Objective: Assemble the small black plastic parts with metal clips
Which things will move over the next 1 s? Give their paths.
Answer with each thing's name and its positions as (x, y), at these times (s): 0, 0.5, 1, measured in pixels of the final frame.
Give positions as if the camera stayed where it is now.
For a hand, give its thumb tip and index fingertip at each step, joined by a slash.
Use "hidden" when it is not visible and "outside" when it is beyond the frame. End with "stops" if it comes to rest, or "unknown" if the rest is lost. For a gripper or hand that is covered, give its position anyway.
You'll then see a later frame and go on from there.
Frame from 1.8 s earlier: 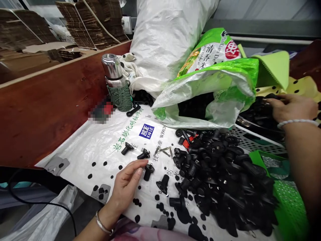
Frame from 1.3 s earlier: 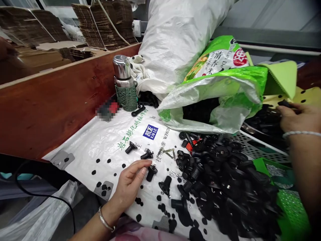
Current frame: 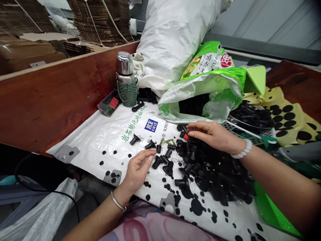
right hand: (189, 133)/(184, 131) (164, 142)/(163, 144) (164, 142)/(163, 141)

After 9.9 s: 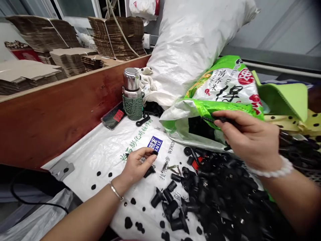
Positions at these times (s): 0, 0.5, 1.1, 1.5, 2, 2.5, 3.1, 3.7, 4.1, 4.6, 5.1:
black plastic sleeve: (154, 153) (156, 154) (157, 152) (153, 148) (151, 149) (149, 149) (150, 151) (151, 153) (146, 149) (150, 153) (164, 180)
thin black pin: hidden (171, 156) (163, 155) stops
thin black pin: hidden (171, 155) (168, 159) (168, 159) (168, 159) (168, 159) (168, 159) (168, 159) (169, 157) (173, 152) (167, 177)
left hand: (155, 156)/(155, 153) (159, 156)/(159, 154) (160, 153)/(159, 153) (157, 149)/(155, 148) (155, 150)/(153, 149) (151, 151)/(150, 148) (151, 153)/(151, 149) (152, 156)/(152, 150) (148, 151)/(148, 146) (150, 156)/(152, 151) (165, 185)/(168, 176)
right hand: (221, 121)/(217, 113) (176, 156)/(170, 153) (190, 140)/(190, 139) (200, 136)/(201, 137) (200, 130)/(200, 124) (180, 156)/(179, 158) (166, 169)/(165, 170) (171, 162)/(169, 161) (171, 159)/(170, 159) (172, 155)/(171, 154) (171, 182)/(163, 178)

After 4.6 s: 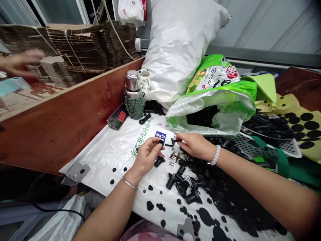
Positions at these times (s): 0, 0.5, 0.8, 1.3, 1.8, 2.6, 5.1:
black plastic sleeve: (161, 143) (177, 161) (188, 177) (196, 204) (194, 212) (187, 202) (166, 203)
thin black pin: (178, 141) (179, 160) (192, 173) hidden hidden hidden hidden
left hand: (161, 144)/(162, 141) (179, 164)/(179, 158) (189, 181)/(189, 170) (193, 207)/(203, 196) (195, 212)/(199, 207) (185, 206)/(192, 197) (163, 207)/(170, 194)
right hand: (178, 143)/(177, 142) (183, 161)/(176, 160) (198, 176)/(192, 175) (204, 203)/(202, 209) (206, 219)/(201, 222) (195, 204)/(196, 215) (172, 204)/(174, 216)

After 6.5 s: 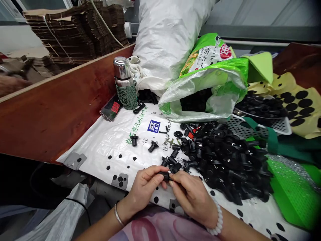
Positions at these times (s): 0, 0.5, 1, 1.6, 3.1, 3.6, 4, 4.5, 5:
black plastic sleeve: (166, 176) (165, 183) (160, 171) (161, 165) (166, 172) (166, 170) (162, 165) (151, 162) (152, 160)
left hand: (163, 175)/(169, 170) (164, 188)/(171, 177) (160, 175)/(165, 165) (160, 170)/(164, 159) (159, 168)/(158, 170) (157, 169)/(158, 171) (155, 161)/(155, 163) (148, 157)/(149, 156) (145, 155)/(147, 155)
right hand: (175, 183)/(170, 182) (174, 188)/(170, 190) (172, 172)/(167, 166) (160, 174)/(157, 162) (171, 178)/(164, 169) (167, 170)/(161, 170) (164, 169)/(159, 164) (197, 128)/(196, 128) (190, 128)/(189, 129)

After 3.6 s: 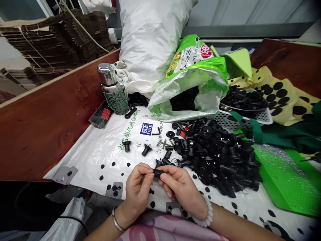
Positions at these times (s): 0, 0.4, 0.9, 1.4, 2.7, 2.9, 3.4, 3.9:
black plastic sleeve: (159, 173) (155, 169) (144, 167) (146, 164) (146, 164) hidden hidden hidden
round black flanged part: hidden hidden hidden hidden (157, 154) (154, 168) (143, 173) (143, 169)
left hand: (150, 173)/(151, 176) (147, 166)/(147, 167) (141, 163)/(142, 161) (138, 160)/(141, 160) (152, 173)/(142, 147) (160, 184)/(153, 154) (148, 184)/(145, 162) (147, 177)/(145, 159)
right hand: (159, 174)/(154, 174) (155, 173)/(151, 169) (186, 127)/(186, 127) (180, 128)/(180, 129) (164, 150)/(152, 149) (162, 163)/(150, 165) (159, 152)/(155, 151) (155, 144)/(154, 146)

